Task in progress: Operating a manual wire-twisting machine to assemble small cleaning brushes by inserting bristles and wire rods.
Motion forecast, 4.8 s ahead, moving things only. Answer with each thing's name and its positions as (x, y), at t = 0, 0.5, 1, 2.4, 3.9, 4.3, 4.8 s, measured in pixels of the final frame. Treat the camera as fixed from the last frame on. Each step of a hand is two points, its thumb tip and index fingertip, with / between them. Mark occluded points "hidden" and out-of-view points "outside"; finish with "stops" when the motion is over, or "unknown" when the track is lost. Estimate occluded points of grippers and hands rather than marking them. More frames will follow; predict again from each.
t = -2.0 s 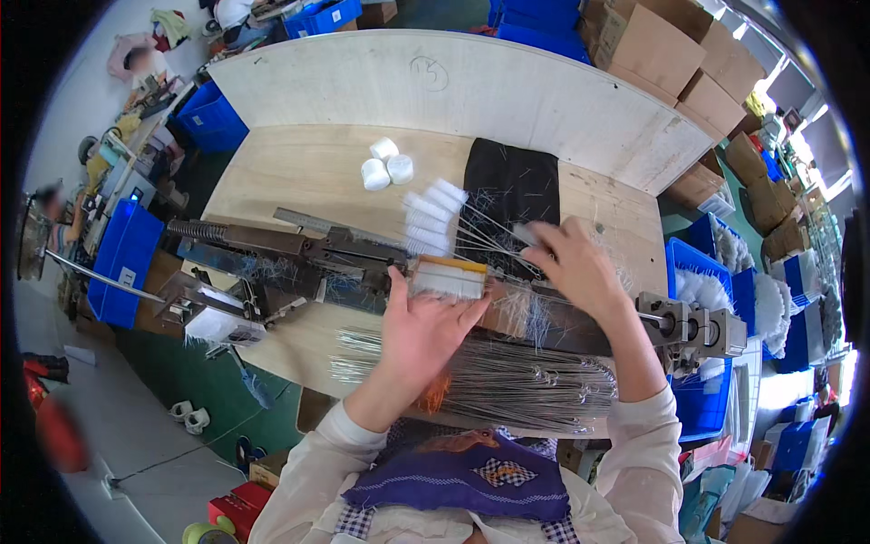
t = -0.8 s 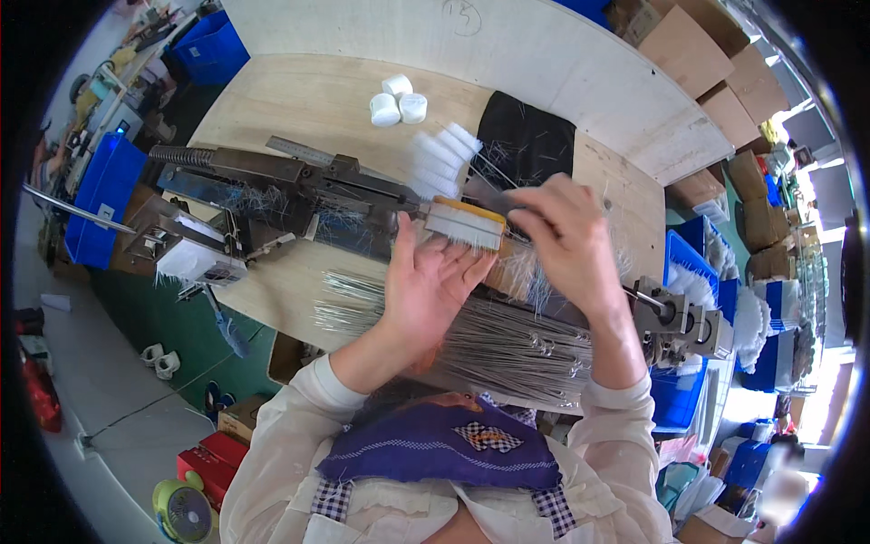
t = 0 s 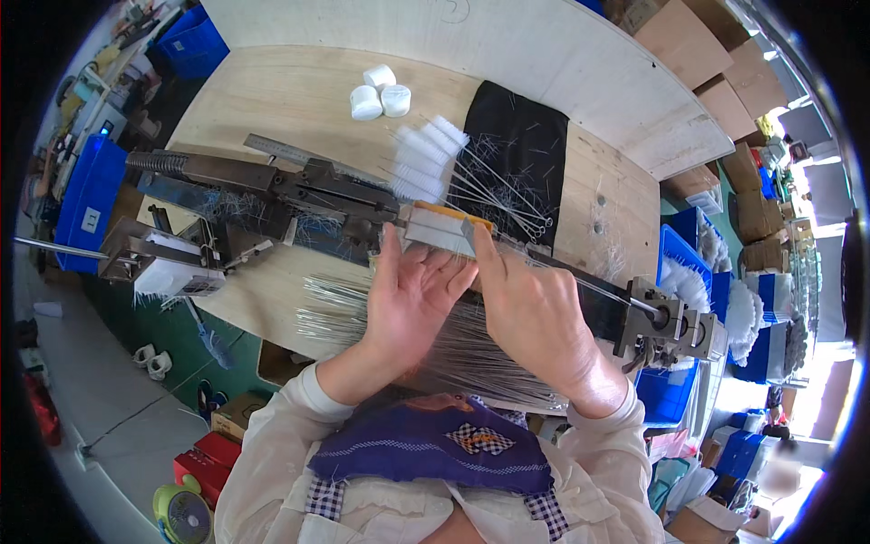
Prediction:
yellow grooved block: (451, 219) (457, 251) (506, 290) (506, 290) (506, 290) (517, 304) (528, 319)
flat metal scraper: (470, 234) (498, 302) (515, 346) (572, 286) (423, 225) (437, 264) (539, 312)
pale clamp lever handle: hidden (387, 257) (387, 257) (411, 284) (291, 257) (375, 278) (371, 282)
white-bristled wire brush: (439, 231) (461, 227) (470, 240) (473, 239) hidden hidden hidden
looped wire rod: hidden hidden hidden (535, 270) (595, 287) (571, 280) (582, 273)
left hand: (381, 233)/(451, 229) (433, 241)/(456, 234) (436, 359)/(472, 335) (434, 312)/(439, 334) (293, 241)/(332, 258) (377, 291)/(374, 298) (242, 272)/(256, 288)
right hand: (498, 284)/(489, 229) (511, 283)/(510, 247) (532, 354)/(528, 337) (587, 292)/(586, 274) (433, 227)/(429, 217) (460, 257)/(448, 237) (540, 313)/(549, 307)

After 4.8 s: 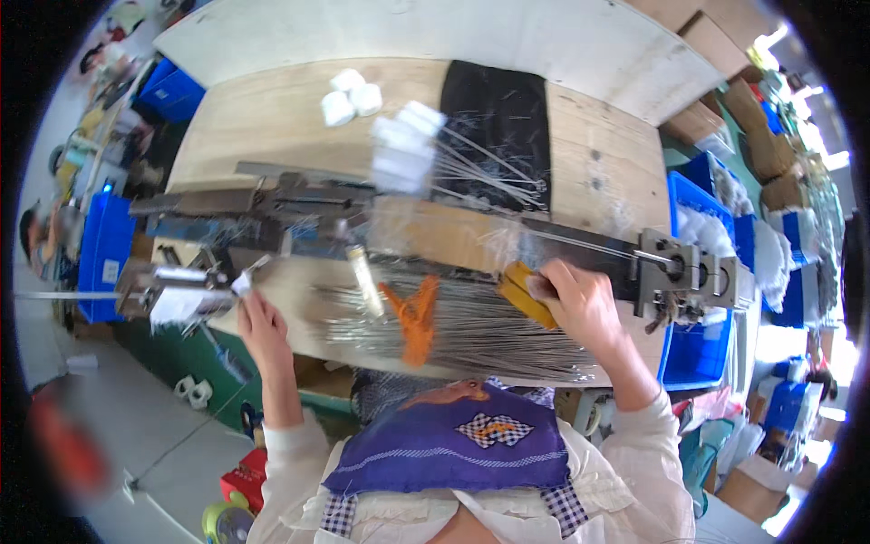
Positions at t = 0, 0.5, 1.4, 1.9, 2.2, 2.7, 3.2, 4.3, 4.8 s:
yellow grooved block: (527, 294) (602, 212) (424, 210) (421, 218) (403, 196) (395, 197) (409, 216) (461, 258) (461, 258)
flat metal scraper: (540, 286) (531, 246) (507, 160) (410, 204) (427, 204) (392, 218) (407, 203) (628, 309) (720, 287)
blue-handled lever: (232, 364) (232, 364) (232, 364) (232, 364) (232, 364) (232, 364) (232, 364) (193, 375) (225, 378)
tuft of white bristles: (242, 284) (508, 217) (419, 220) (405, 223) (418, 218) (394, 210) (402, 207) (450, 219) (450, 219)
left hand: (247, 291)/(263, 303) (502, 228)/(510, 254) (355, 203)/(443, 193) (347, 219)/(429, 201) (346, 212)/(426, 200) (346, 212)/(429, 199) (349, 206)/(412, 206) (204, 369)/(174, 368) (457, 370)/(457, 364)
right hand: (542, 286)/(549, 278) (622, 211)/(623, 193) (526, 191)/(508, 155) (440, 205)/(433, 197) (459, 204)/(452, 198) (432, 224)/(414, 213) (455, 238)/(462, 232) (611, 300)/(614, 294) (668, 265)/(664, 235)

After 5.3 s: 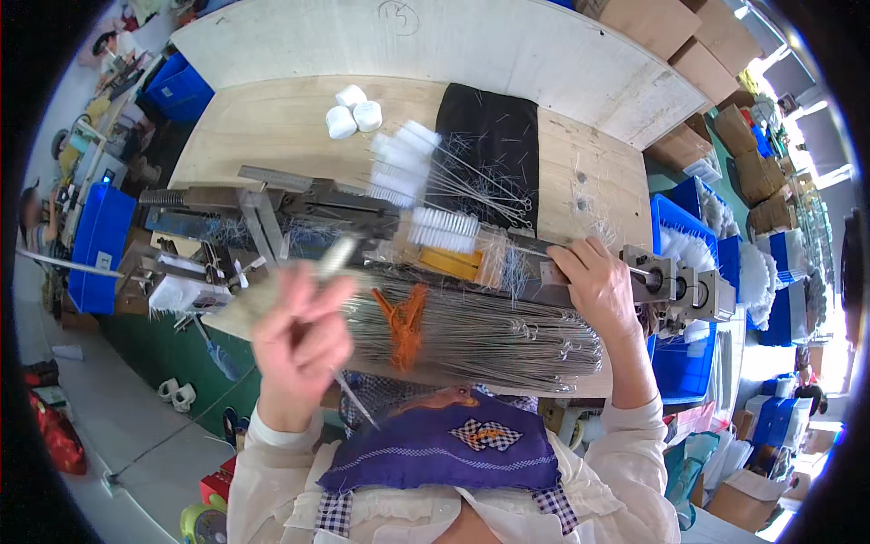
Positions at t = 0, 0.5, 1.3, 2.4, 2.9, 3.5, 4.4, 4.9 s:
yellow grooved block: (450, 262) (450, 262) (450, 262) (586, 225) (430, 228) (412, 211) (416, 210) (403, 232)
flat metal scraper: (553, 273) (619, 179) (377, 228) (622, 244) (414, 210) (414, 227) (437, 179) (490, 262)
pale clamp lever handle: (334, 258) (284, 279) (348, 284) (389, 287) stops
looped wire rod: (272, 252) (562, 294) (510, 243) (570, 252) stops
tuft of white bristles: hidden hidden hidden (563, 255) (416, 224) (402, 230) (413, 222) (405, 216)
left hand: (290, 280)/(295, 314) (527, 307)/(511, 312) (357, 274)/(363, 271) (551, 262)/(547, 286) (414, 233)/(426, 258) (347, 221)/(429, 213) (334, 223)/(412, 213) (373, 226)/(406, 218)
right hand: (566, 270)/(557, 253) (596, 183)/(596, 175) (395, 229)/(394, 221) (600, 226)/(606, 226) (462, 223)/(445, 204) (458, 246)/(433, 215) (448, 209)/(441, 195) (458, 254)/(458, 231)

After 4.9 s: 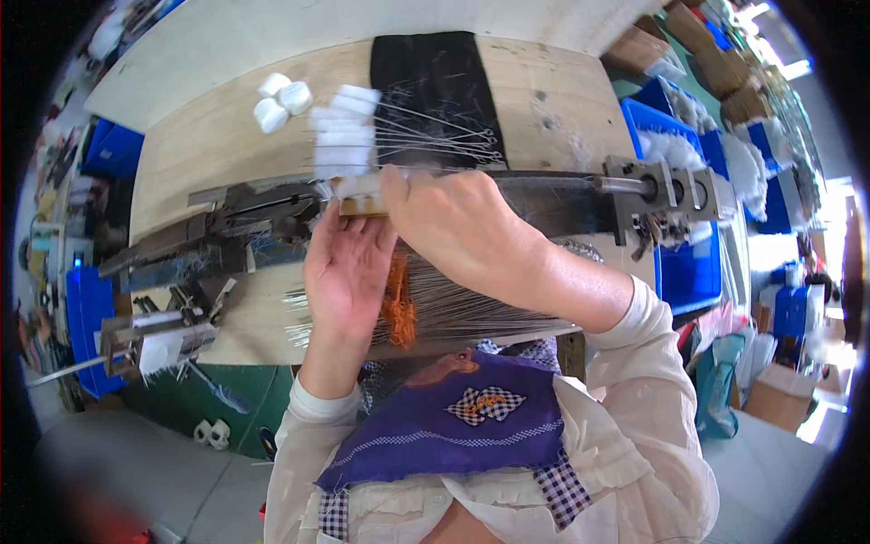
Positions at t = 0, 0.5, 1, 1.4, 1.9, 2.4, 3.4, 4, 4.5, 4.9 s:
yellow grooved block: (362, 205) (424, 226) (424, 226) (424, 226) (424, 226) (424, 226) (424, 226) (442, 210) (585, 165) (426, 167)
flat metal scraper: (464, 211) (511, 254) (700, 222) (677, 165) (549, 194) (480, 193) (329, 203) (437, 199) (619, 163) (436, 139)
pale clamp lever handle: (349, 278) (349, 278) (349, 278) (349, 278) (349, 278) (349, 278) (296, 273) (328, 278) stops
blue-handled lever: (228, 397) (228, 397) (208, 418) (229, 392) stops
looped wire rod: (544, 188) (544, 188) (544, 188) (544, 188) (493, 184) (444, 144) hidden hidden hidden hidden
looped wire rod: hidden hidden hidden (548, 250) (281, 191) (504, 279) (488, 181) (536, 189) stops
tuft of white bristles: (356, 189) (393, 192) (393, 192) (393, 192) (397, 187) (347, 141) hidden hidden hidden hidden
tuft of white bristles: hidden hidden hidden hidden hidden hidden hidden (217, 295) (543, 183) (364, 193)
left hand: (326, 210)/(359, 190) (373, 334)/(385, 297) (216, 405)/(185, 415) (465, 353)/(453, 329) (355, 282)/(378, 319) (374, 342)/(381, 347) (311, 262)/(333, 251) (224, 300)/(242, 300) (534, 196)/(537, 229) (369, 205)/(389, 221)
right hand: (426, 213)/(418, 188) (517, 266)/(524, 254) (690, 214)/(681, 203) (631, 170)/(605, 132) (565, 196)/(553, 180) (508, 147)/(499, 129) (351, 202)/(351, 194) (463, 201)/(463, 187) (596, 158)/(599, 155) (484, 155)/(466, 137)

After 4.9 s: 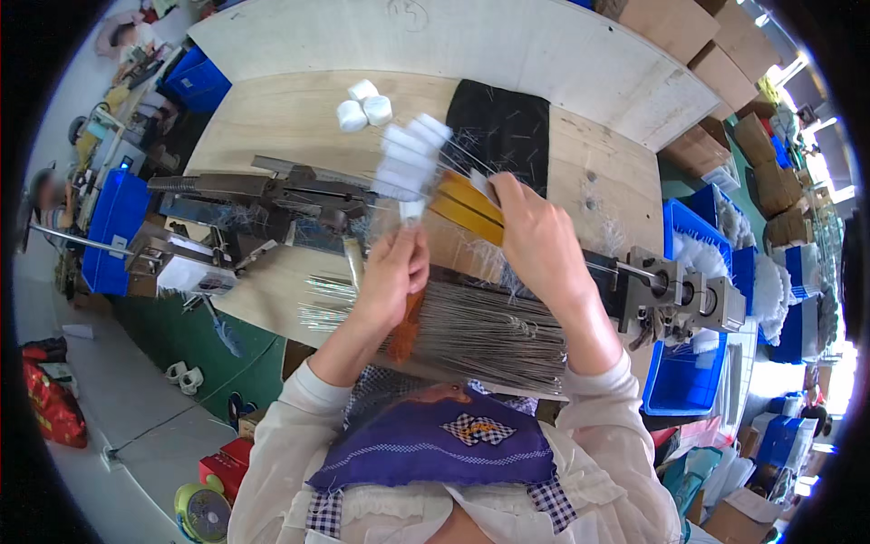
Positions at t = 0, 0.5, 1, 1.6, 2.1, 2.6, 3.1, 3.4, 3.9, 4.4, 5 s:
yellow grooved block: (469, 208) (496, 183) (454, 219) (435, 209) (416, 200) (416, 201) (441, 246) (448, 259) stops
flat metal scraper: (484, 186) (484, 184) (485, 182) (400, 195) (398, 226) (458, 277) (498, 312) (526, 315) (706, 322) (603, 285) (545, 288)
pale clamp lever handle: (355, 264) (355, 264) (355, 264) (355, 264) (355, 264) (355, 264) (355, 264) (355, 264) (355, 264) (355, 264) (274, 246)
blue-handled lever: (226, 335) (226, 335) (226, 335) (226, 335) (226, 335) (226, 335) (226, 335) (226, 335) (204, 345) (221, 339) (221, 339)
looped wire rod: (591, 265) (591, 265) (591, 265) (591, 265) (591, 265) (591, 265) (591, 265) (591, 265) (591, 265) (591, 265) (513, 259)
looped wire rod: hidden hidden hidden hidden hidden hidden hidden hidden hidden (463, 218) (254, 311)
tuft of white bristles: (411, 211) (434, 211) (417, 211) (398, 217) (391, 208) (397, 208) (433, 217) (433, 217) (433, 217) (433, 217) (437, 229)
left hand: (410, 223)/(422, 243) (439, 222)/(450, 249) (409, 219)/(441, 242) (340, 211)/(420, 202) (341, 210)/(415, 199) (332, 202)/(400, 196) (420, 249)/(427, 241) (331, 338)/(323, 299) (219, 339)/(184, 335) (389, 319)/(398, 319) (231, 276)/(237, 290)
right hand: (520, 213)/(509, 193) (502, 183)/(498, 171) (470, 205)/(456, 200) (434, 215)/(423, 195) (437, 226)/(425, 221) (449, 241)/(446, 220) (511, 318)/(519, 298) (527, 323)/(532, 308) (700, 310)/(691, 301) (606, 241)/(604, 230) (564, 279)/(555, 263)

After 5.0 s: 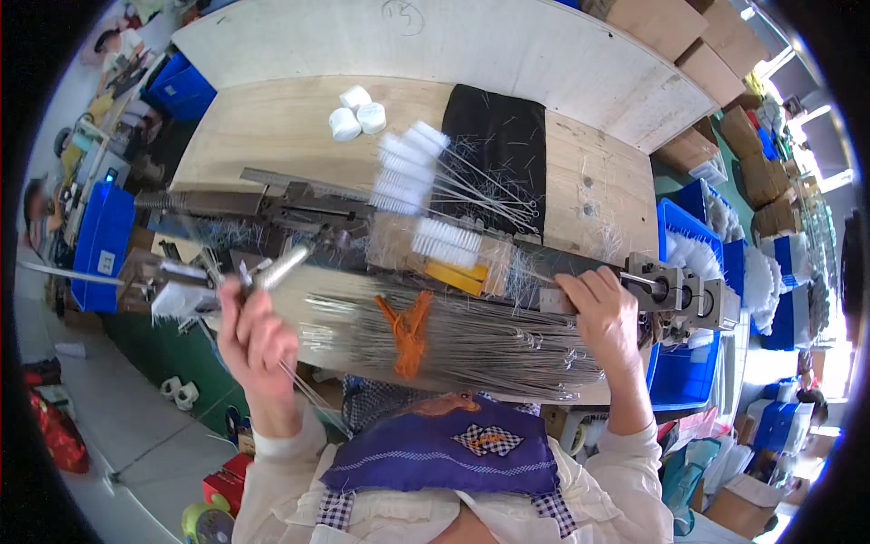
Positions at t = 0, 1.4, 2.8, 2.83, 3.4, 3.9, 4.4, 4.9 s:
yellow grooved block: (457, 275) (457, 275) (487, 211) (464, 217) (462, 238) stops
flat metal scraper: (555, 301) (385, 225) hidden hidden (503, 195) (502, 203) (498, 197) (495, 198)
pale clamp lever handle: (280, 268) (367, 281) (364, 285) (364, 285) (364, 285) (364, 285) hidden hidden
looped wire rod: (265, 340) (543, 255) (503, 251) stops
tuft of white bristles: hidden hidden (427, 224) (427, 224) (435, 234) (432, 241) stops
left hand: (237, 301)/(245, 317) (399, 288)/(396, 286) (429, 237)/(442, 258) (423, 236)/(437, 257) (415, 237)/(467, 234) (402, 261)/(429, 244) (389, 253)/(374, 239) (389, 243)/(389, 235)
right hand: (573, 291)/(566, 276) (413, 235)/(400, 219) (512, 214)/(508, 198) (489, 216)/(483, 198) (486, 222)/(471, 219) stops

